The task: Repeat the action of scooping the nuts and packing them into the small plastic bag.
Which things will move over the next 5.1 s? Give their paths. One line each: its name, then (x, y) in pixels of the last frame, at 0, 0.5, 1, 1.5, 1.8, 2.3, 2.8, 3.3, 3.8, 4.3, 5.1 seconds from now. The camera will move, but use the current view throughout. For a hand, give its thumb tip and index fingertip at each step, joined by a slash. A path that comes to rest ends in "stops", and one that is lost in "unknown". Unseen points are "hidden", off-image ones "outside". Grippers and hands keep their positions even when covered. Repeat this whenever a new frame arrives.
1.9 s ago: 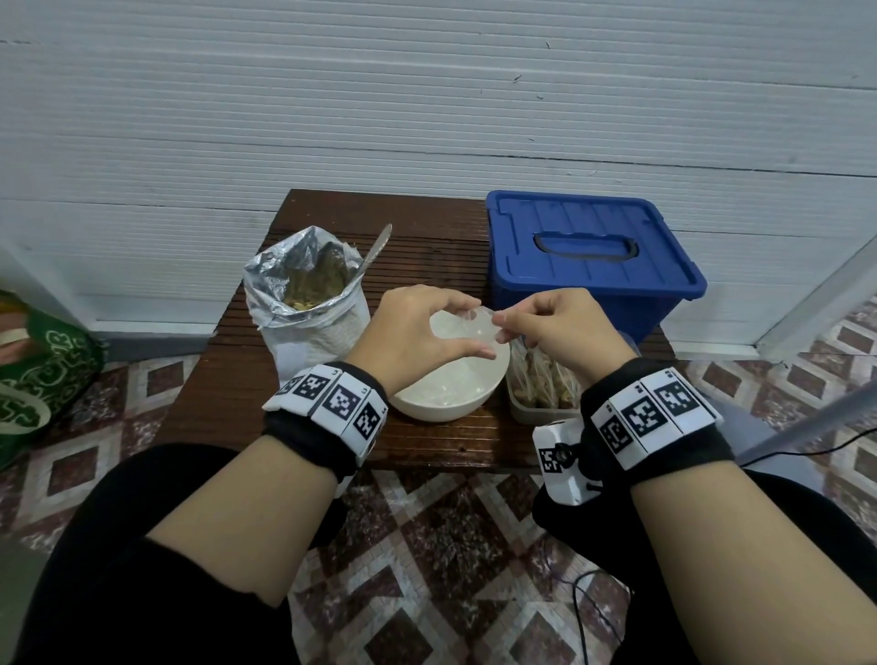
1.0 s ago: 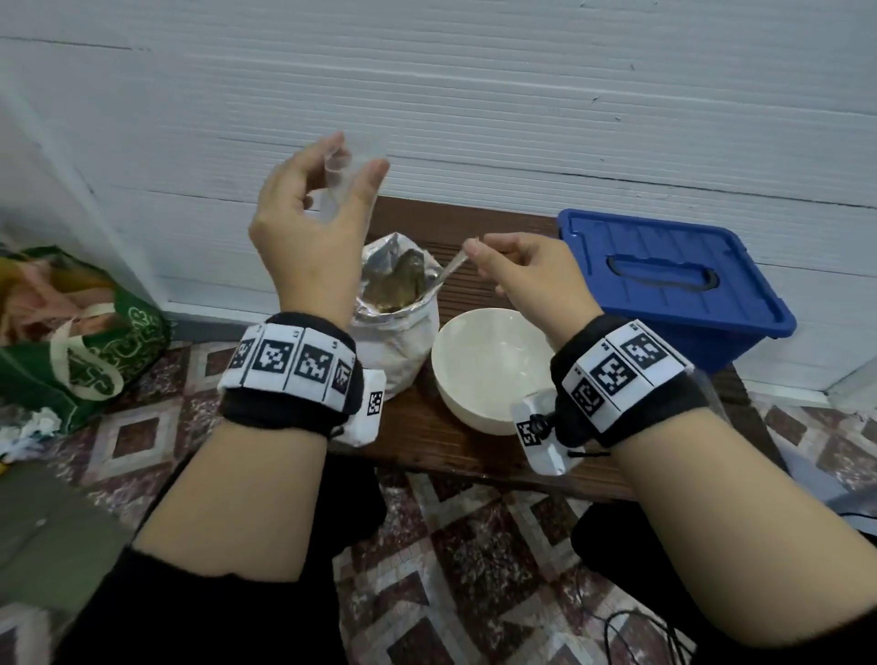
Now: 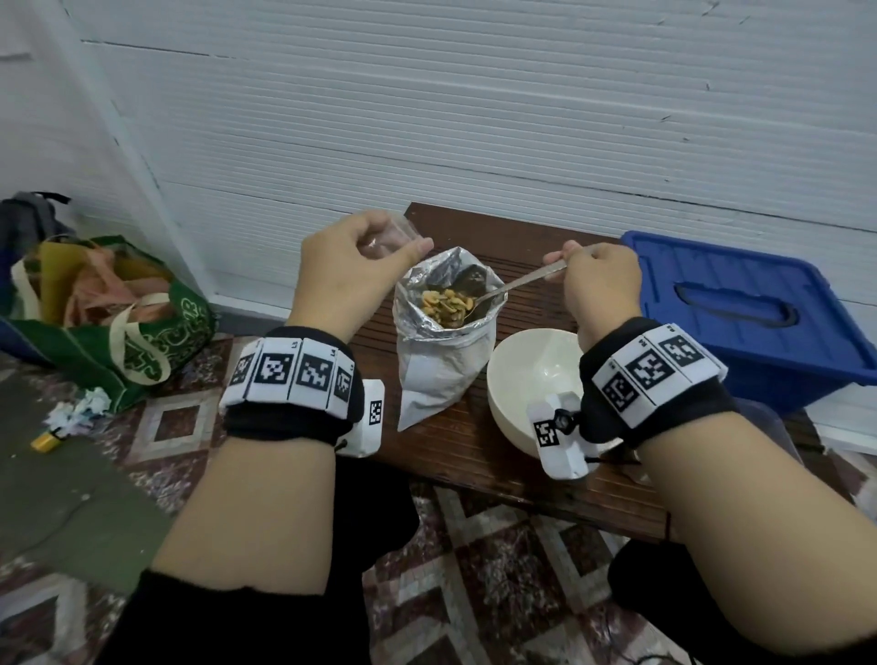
metal spoon: (504, 288) (523, 252) (505, 246) (514, 198) (545, 205) (467, 286) (504, 294) (534, 259) (515, 236) (528, 198) (488, 284)
small clear plastic bag: (391, 240) (419, 273) (436, 277) (430, 254) (418, 254) (419, 255) (417, 258) (415, 253) (438, 271) (443, 256) (423, 253)
left hand: (432, 243)/(411, 234) (468, 287)/(443, 262) (490, 311)/(464, 267) (470, 262)/(442, 245) (446, 251)/(420, 244) (444, 252)/(422, 250) (449, 254)/(426, 256) (447, 263)/(422, 248) (473, 295)/(455, 257) (471, 270)/(447, 249) (452, 256)/(436, 256)
right hand: (572, 245)/(547, 269) (601, 202)/(574, 218) (565, 189)/(538, 217) (570, 137)/(547, 165) (625, 140)/(597, 163) (474, 278)/(478, 295) (543, 240)/(519, 268) (620, 210)/(585, 230) (586, 166)/(556, 195) (593, 133)/(566, 158) (493, 263)/(492, 284)

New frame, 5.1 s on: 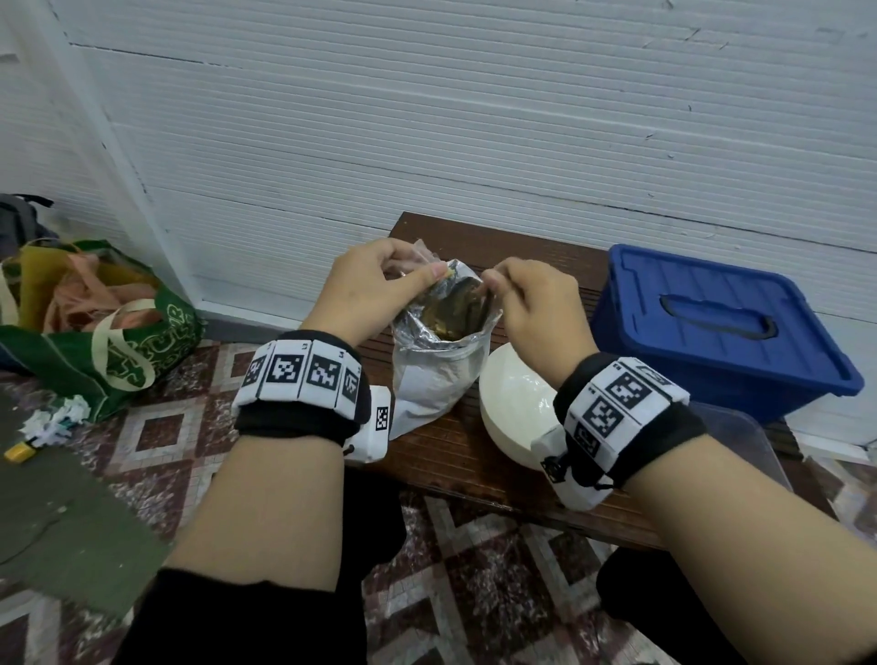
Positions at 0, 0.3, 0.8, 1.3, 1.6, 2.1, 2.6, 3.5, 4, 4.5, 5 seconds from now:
metal spoon: (481, 295) (499, 305) (525, 280) (523, 250) (520, 253) (514, 253) (515, 239) (522, 255) (498, 302) stops
small clear plastic bag: (418, 265) (421, 264) (416, 262) (421, 282) (425, 283) (438, 286) (443, 277) (408, 243) (463, 256) (600, 307) (645, 366)
left hand: (446, 268)/(431, 267) (447, 268)/(431, 268) (443, 271)/(424, 266) (456, 305)/(440, 270) (458, 306)/(443, 270) (474, 313)/(460, 270) (472, 302)/(458, 255) (444, 248)/(420, 218) (493, 244)/(470, 213) (616, 309)/(610, 270) (643, 387)/(628, 314)
right hand: (487, 275)/(486, 295) (536, 257)/(512, 283) (605, 231)/(568, 251) (602, 191)/(570, 214) (594, 192)/(561, 218) (582, 195)/(549, 218) (586, 174)/(551, 199) (588, 195)/(556, 216) (525, 260)/(520, 280) (657, 269)/(625, 301) (663, 333)/(643, 354)

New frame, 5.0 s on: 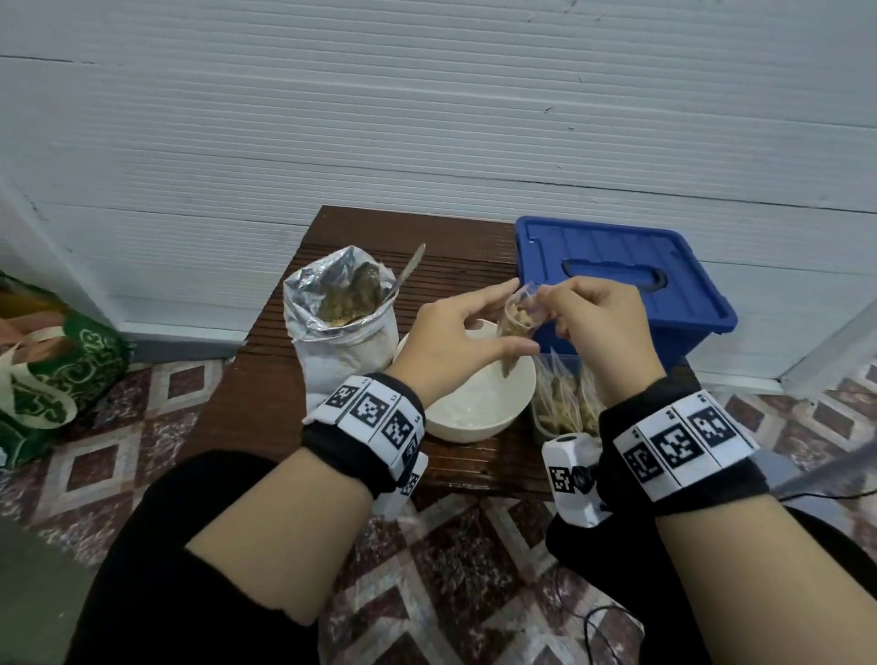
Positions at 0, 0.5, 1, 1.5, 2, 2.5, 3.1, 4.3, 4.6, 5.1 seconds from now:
small clear plastic bag: (517, 325) (511, 338) (565, 337) (625, 404) (621, 416) (619, 417) (619, 417) hidden hidden hidden
small clear plastic bag: hidden hidden hidden hidden hidden (476, 377) (510, 360) stops
left hand: (533, 347)/(517, 279) (522, 363)/(512, 318) (524, 349)/(507, 313) (501, 343)/(497, 325) (498, 360)/(492, 341) (482, 405)/(474, 359) (503, 343)/(499, 347) (498, 341)/(514, 328) (493, 336)/(517, 324) (507, 347)/(510, 325)
right hand: (545, 293)/(529, 315) (512, 284)/(516, 302) (579, 297)/(580, 304) (636, 384)/(639, 396) (597, 397)/(621, 406) (563, 355)/(570, 358) (527, 349)/(530, 364) (521, 354)/(521, 366) (514, 364)/(512, 359) (517, 352)/(516, 355)

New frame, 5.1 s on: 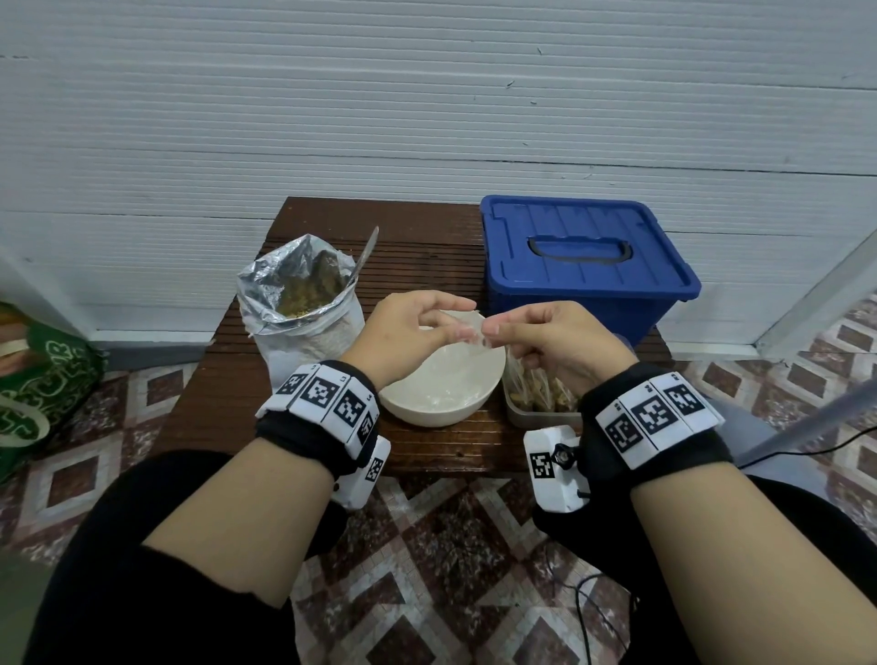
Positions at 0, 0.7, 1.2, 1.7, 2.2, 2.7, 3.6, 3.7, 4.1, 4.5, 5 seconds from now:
metal spoon: (359, 265) (359, 265) (359, 265) (359, 265) (322, 272) (281, 268) (315, 205) (310, 203) (298, 214) (290, 215) (217, 137)
small clear plastic bag: (473, 336) (478, 334) (471, 330) (438, 279) (215, 222) (250, 260) (251, 259) (260, 257) (274, 262) (266, 263) (249, 221)
left hand: (472, 328)/(475, 306) (513, 380)/(493, 311) (495, 359)/(482, 318) (462, 300)/(444, 258) (245, 197)/(208, 178) (284, 263)/(259, 240) (288, 286)/(264, 238) (297, 288)/(278, 240) (318, 288)/(300, 249) (309, 288)/(295, 256) (283, 231)/(256, 218)
right hand: (481, 332)/(482, 335) (493, 323)/(496, 333) (479, 307)/(470, 320) (515, 244)/(492, 268) (347, 238)/(357, 248) (336, 250)/(331, 271) (427, 143)/(396, 168) (415, 145)/(385, 171) (389, 161)/(365, 188) (385, 161)/(360, 186) (358, 81)/(335, 104)

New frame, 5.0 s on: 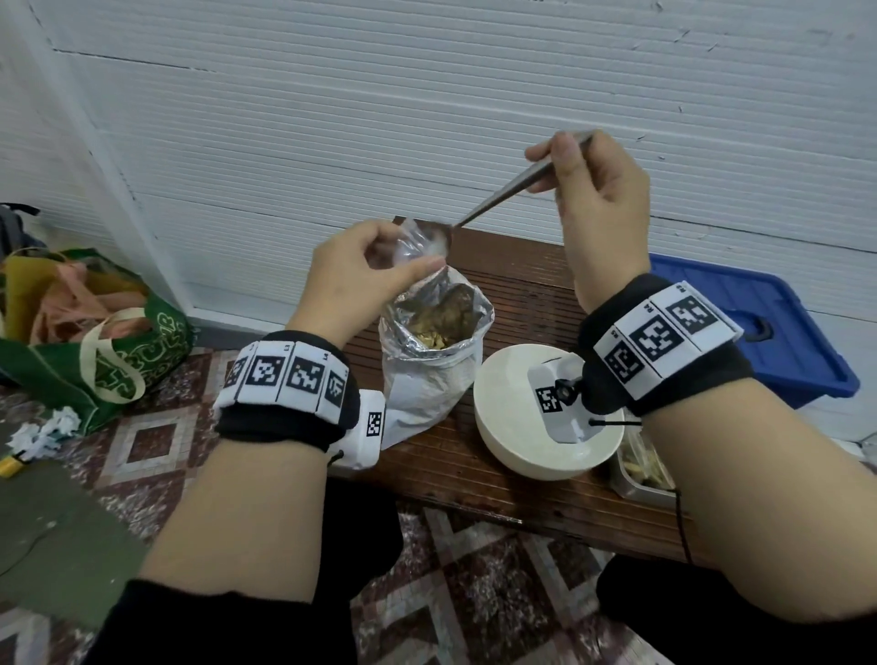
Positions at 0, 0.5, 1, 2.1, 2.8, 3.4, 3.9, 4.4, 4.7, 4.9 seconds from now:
metal spoon: (493, 200) (477, 284) (487, 312) (499, 258) (513, 213) (453, 308) (482, 314) (513, 281) (520, 251) (505, 253)
small clear plastic bag: (414, 252) (410, 272) (409, 274) (421, 291) (402, 273) (399, 282) (397, 282) (396, 285) (415, 290) (424, 291)
left hand: (445, 267)/(417, 250) (453, 290)/(429, 272) (454, 295)/(428, 275) (451, 327)/(431, 283) (446, 286)/(413, 273) (449, 286)/(418, 276) (449, 291)/(420, 277) (444, 302)/(414, 277) (451, 322)/(428, 280) (456, 323)/(436, 281)
right hand: (563, 142)/(538, 162) (493, 243)/(477, 258) (503, 269)/(486, 296) (561, 197)/(530, 220) (600, 149)/(565, 171) (456, 290)/(452, 299) (517, 265)/(494, 289) (597, 222)/(563, 237) (600, 187)/(564, 210) (571, 191)/(539, 213)

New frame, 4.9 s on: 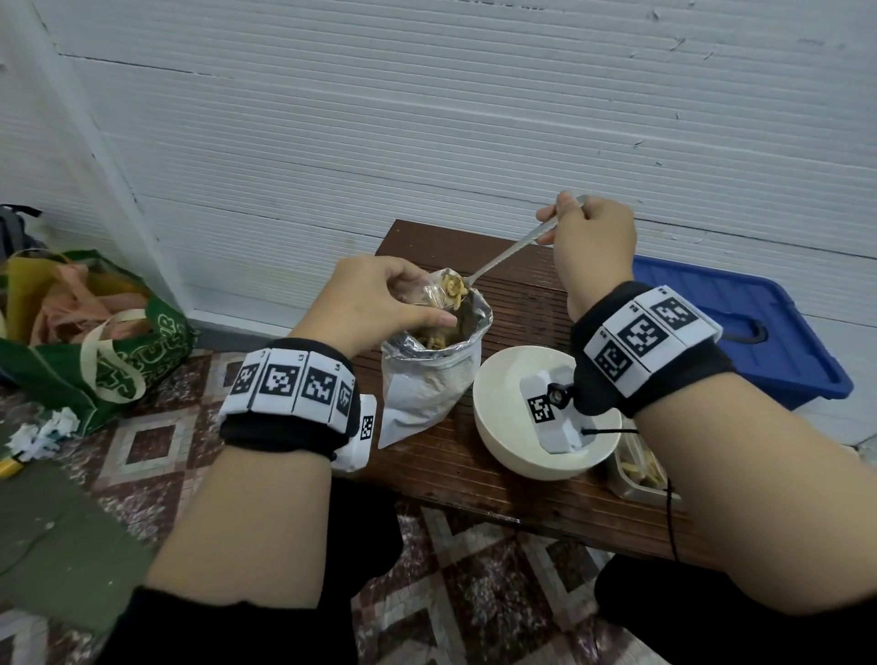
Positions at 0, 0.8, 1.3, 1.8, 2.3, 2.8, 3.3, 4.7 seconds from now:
metal spoon: (504, 255) (505, 219) (501, 274) (478, 318) (487, 318) (496, 318) stops
small clear plastic bag: (425, 292) (426, 275) (399, 270) (436, 268) (591, 325) (640, 380) (628, 391) (722, 451)
left hand: (456, 324)/(436, 282) (454, 293)/(425, 277) (439, 273)/(416, 258) (472, 253)/(461, 224) (619, 328)/(611, 289) (649, 428)/(642, 337) (640, 428)/(631, 380) (560, 447)/(540, 385)
right hand: (570, 194)/(538, 215) (570, 150)/(542, 175) (570, 210)/(540, 229) (506, 274)/(501, 292) (662, 276)/(632, 316) (658, 346)/(652, 367) (628, 367)/(644, 374) (698, 390)/(703, 404)

